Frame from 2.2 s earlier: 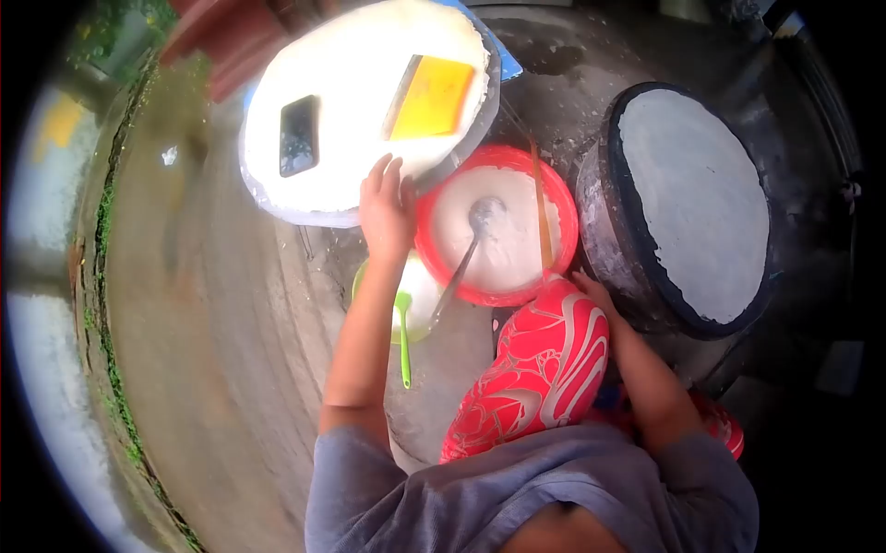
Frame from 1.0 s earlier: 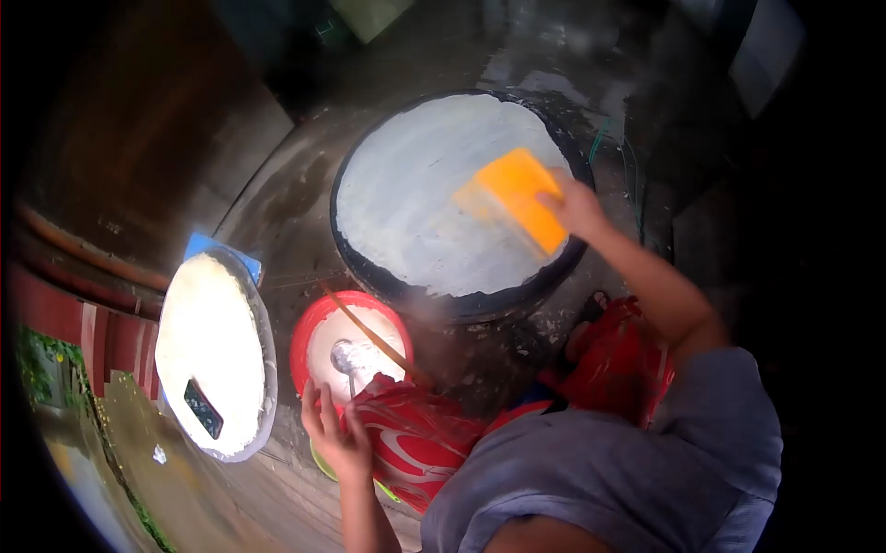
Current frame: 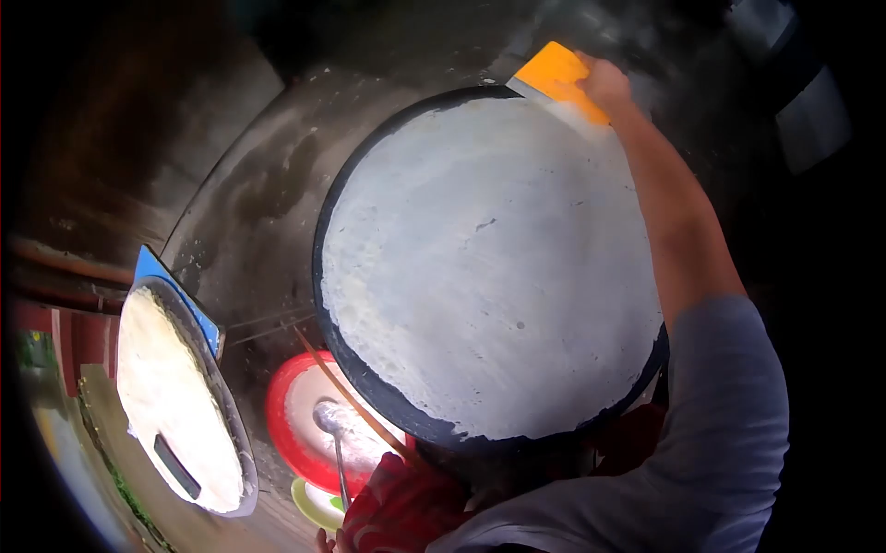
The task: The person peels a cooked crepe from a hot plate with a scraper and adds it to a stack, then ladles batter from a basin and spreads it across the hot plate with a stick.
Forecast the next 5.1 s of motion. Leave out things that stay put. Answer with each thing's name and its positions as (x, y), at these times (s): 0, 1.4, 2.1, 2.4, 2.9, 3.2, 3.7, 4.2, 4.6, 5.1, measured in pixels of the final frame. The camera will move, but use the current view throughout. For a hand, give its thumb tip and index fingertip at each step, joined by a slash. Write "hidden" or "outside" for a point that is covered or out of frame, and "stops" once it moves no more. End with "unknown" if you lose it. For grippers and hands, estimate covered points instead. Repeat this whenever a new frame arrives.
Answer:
orange scraper: (558, 80) (709, 272) (547, 522) (477, 498) (349, 456) (300, 378) (476, 536) (552, 527) (551, 523) (554, 541)
thin round crepe: (487, 265) (487, 265) (487, 265) (487, 265) (487, 265) (487, 265) (487, 265) (506, 258) (540, 228) (510, 326)
left hand: outside/(340, 538) outside outside outside outside outside outside (493, 422)/(496, 414) (504, 427)/(508, 413) (477, 494)/(474, 481)
right hand: (580, 82)/(576, 51) (718, 277)/(728, 266) (572, 531)/(577, 526) (518, 508)/(500, 507) (384, 478)/(376, 473) (331, 403)/(330, 395) (513, 551)/(509, 535) (578, 535)/(576, 525) (576, 530)/(574, 518) (582, 542)/(575, 533)

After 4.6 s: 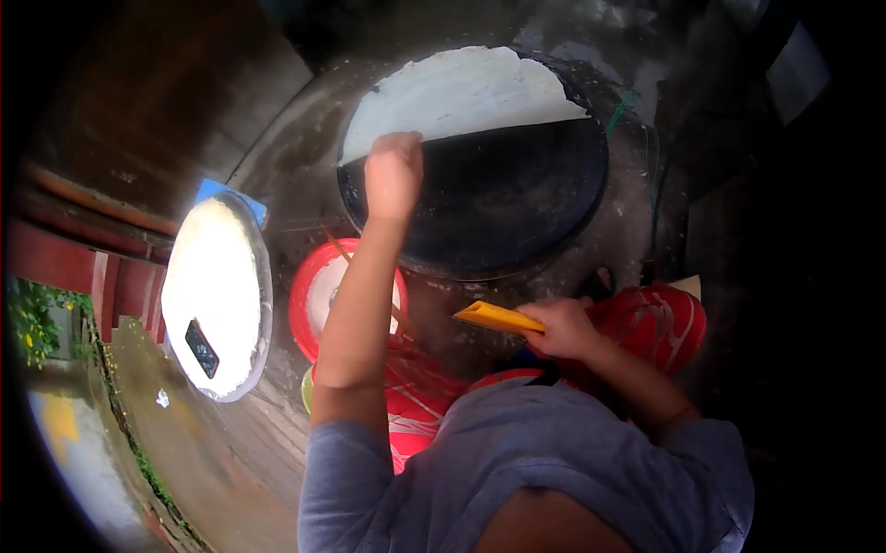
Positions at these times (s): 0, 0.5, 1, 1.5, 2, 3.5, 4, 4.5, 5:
orange scraper: (500, 319) (503, 338) (518, 275) (312, 142) (156, 302) (266, 280) (232, 282) stops
thin round crepe: (464, 102) (461, 173) (425, 189) (298, 237) (148, 238) (223, 299) stops
black smartphone: (202, 348) (202, 348) (202, 348) (202, 348) (202, 348) (224, 420) (202, 349) stops
long flat wooden stick: (342, 252) (342, 252) (342, 252) (342, 252) (342, 252) (342, 252) (342, 252) (342, 252) (338, 288)
left hand: (415, 146)/(417, 140) (433, 280)/(428, 260) (326, 205)/(318, 202) (170, 286)/(168, 286) (110, 338)/(106, 331) (231, 426)/(232, 429) (213, 357)/(201, 370) (218, 357)/(195, 373) (309, 419)/(293, 411)
right hand: (526, 332)/(519, 311) (532, 343)/(521, 325) (516, 217)/(508, 191) (271, 93)/(268, 83) (119, 249)/(115, 245) (244, 242)/(257, 256) (235, 272)/(241, 267) (235, 281)/(234, 266) (389, 316)/(398, 313)

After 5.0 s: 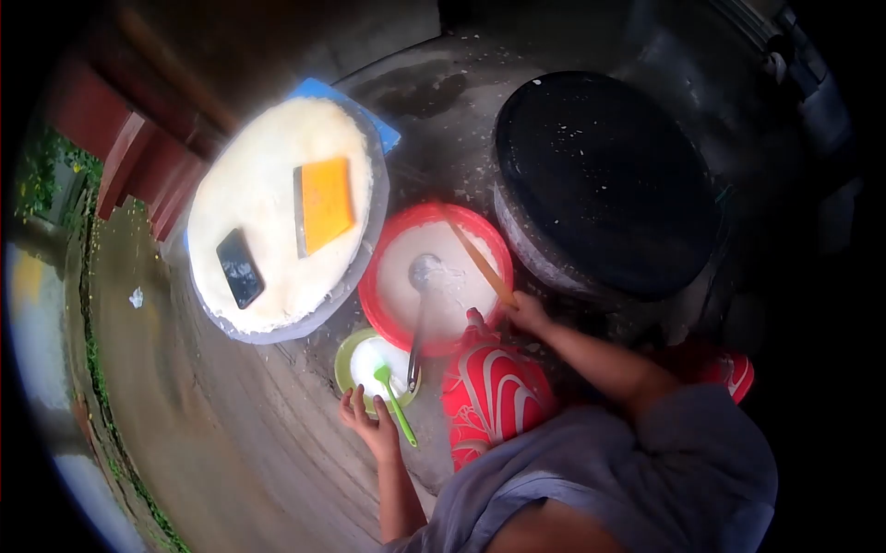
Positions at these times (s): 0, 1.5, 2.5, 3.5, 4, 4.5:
long flat wooden stick: (480, 260) (620, 250) (395, 371) (391, 367) (432, 361) (581, 263)
green spatula: (395, 404) (395, 404) (390, 380) (381, 389) (385, 377) (384, 347)
left hand: (378, 401)/(360, 388) (424, 410)/(417, 398) (399, 400)/(407, 402) (390, 415)/(390, 420) (393, 398)/(400, 403) (384, 382)/(383, 381)
right hand: (499, 306)/(504, 306) (642, 341)/(634, 337) (431, 349)/(430, 344) (442, 346)/(441, 342) (528, 333)/(505, 327) (673, 308)/(661, 295)

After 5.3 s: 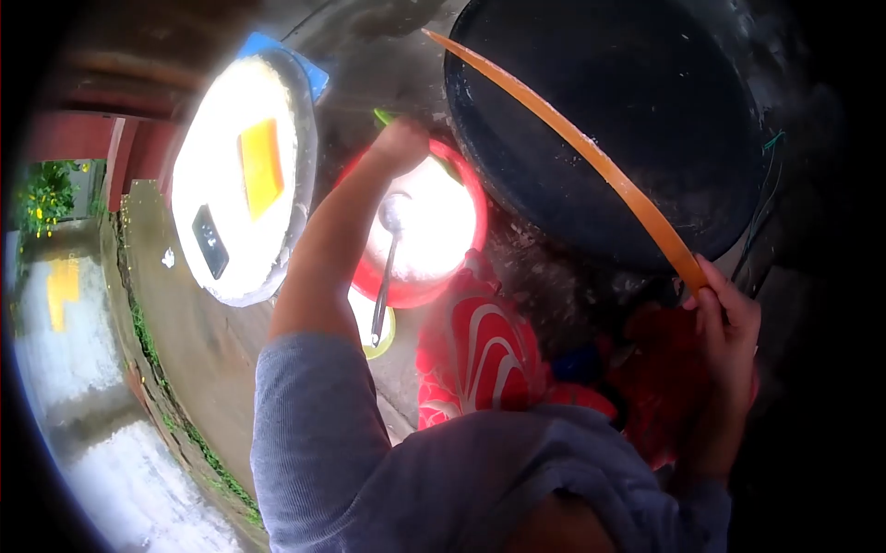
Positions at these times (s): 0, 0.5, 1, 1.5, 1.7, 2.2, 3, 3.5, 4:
long flat wooden stick: (581, 144) (572, 172) (598, 191) (572, 222) (544, 221) (526, 194) (539, 192) (515, 202) (500, 213)
green spatula: (415, 142) (339, 204) (345, 241) (351, 279) (356, 283) (358, 224) (417, 213) (447, 224) (426, 284)
left hand: (415, 147)/(412, 148) (356, 198)/(350, 198) (375, 292)/(366, 292) (354, 298)/(356, 300) (366, 294)/(371, 301) (363, 240)/(363, 242) (414, 242)/(413, 242) (447, 255)/(452, 261) (413, 308)/(414, 310)
right hand: (704, 290)/(698, 256) (701, 308)/(695, 277) (710, 329)/(706, 299) (692, 339)/(689, 312) (675, 332)/(666, 306) (658, 299)/(646, 271) (664, 309)/(656, 279) (648, 308)/(639, 280) (631, 305)/(618, 279)

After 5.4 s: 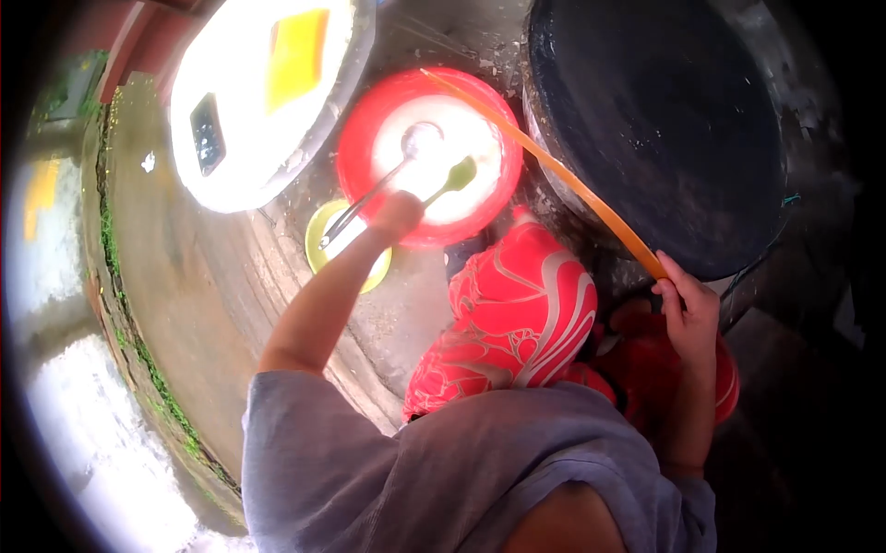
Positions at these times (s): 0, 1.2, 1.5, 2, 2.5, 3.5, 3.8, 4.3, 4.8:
long flat wooden stick: (554, 166) (570, 157) (562, 155) (552, 159) (548, 162) (577, 167) (665, 192) (781, 285) hidden
green spatula: (440, 192) (470, 207) (469, 160) (484, 167) (467, 202) (379, 322) stops
metal ladle: (375, 189) (375, 189) (375, 189) (375, 189) (375, 189) (375, 189) (386, 181) (440, 188) hidden
left hand: (420, 211)/(417, 214) (457, 231)/(457, 235) (463, 178)/(460, 185) (480, 197)/(484, 206) (458, 222)/(452, 228) (337, 255)/(300, 241) (350, 240)/(330, 218) (408, 226)/(414, 228) (618, 314)/(614, 305)
right hand: (667, 281)/(663, 252) (673, 284)/(671, 257) (670, 279)/(666, 252) (663, 280)/(658, 253) (662, 278)/(656, 251) (669, 281)/(668, 252) (702, 298)/(707, 272) (726, 343)/(739, 317) (732, 380)/(753, 352)

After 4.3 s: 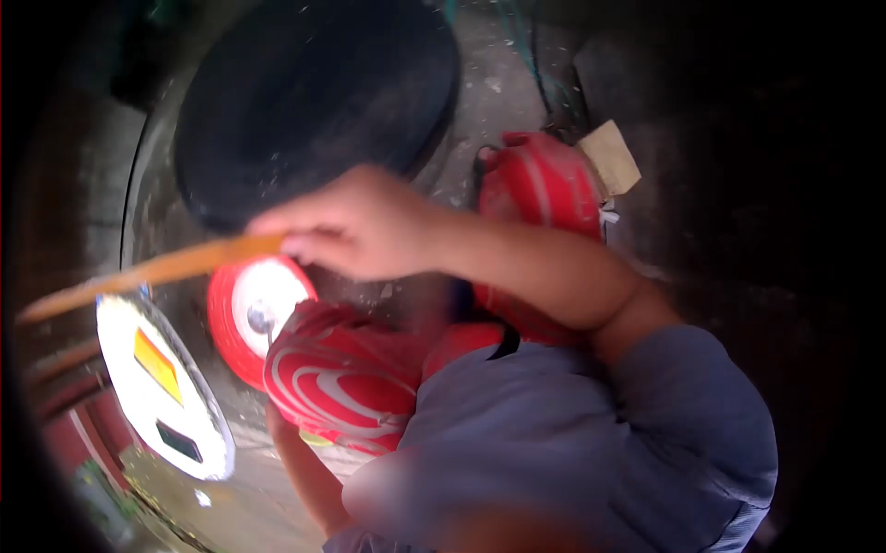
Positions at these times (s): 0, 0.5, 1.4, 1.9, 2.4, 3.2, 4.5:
long flat wooden stick: (159, 268) (96, 332) (116, 358) (159, 362) (211, 254) (239, 255) (257, 219)
metal ladle: (269, 339) hidden hidden hidden (260, 354) (283, 350) (269, 408)
left hand: (274, 378)/(281, 374) (369, 281)/(373, 275) (479, 235)/(466, 221) (250, 361)/(248, 364) (272, 370)/(281, 369) (287, 377)/(292, 377) (280, 441)/(289, 427)
right hand: (296, 251)/(268, 234) (253, 301)/(220, 282) (243, 318)/(216, 311) (298, 313)/(263, 302) (358, 258)/(327, 244) (359, 254)/(335, 241) (387, 222)/(370, 220)

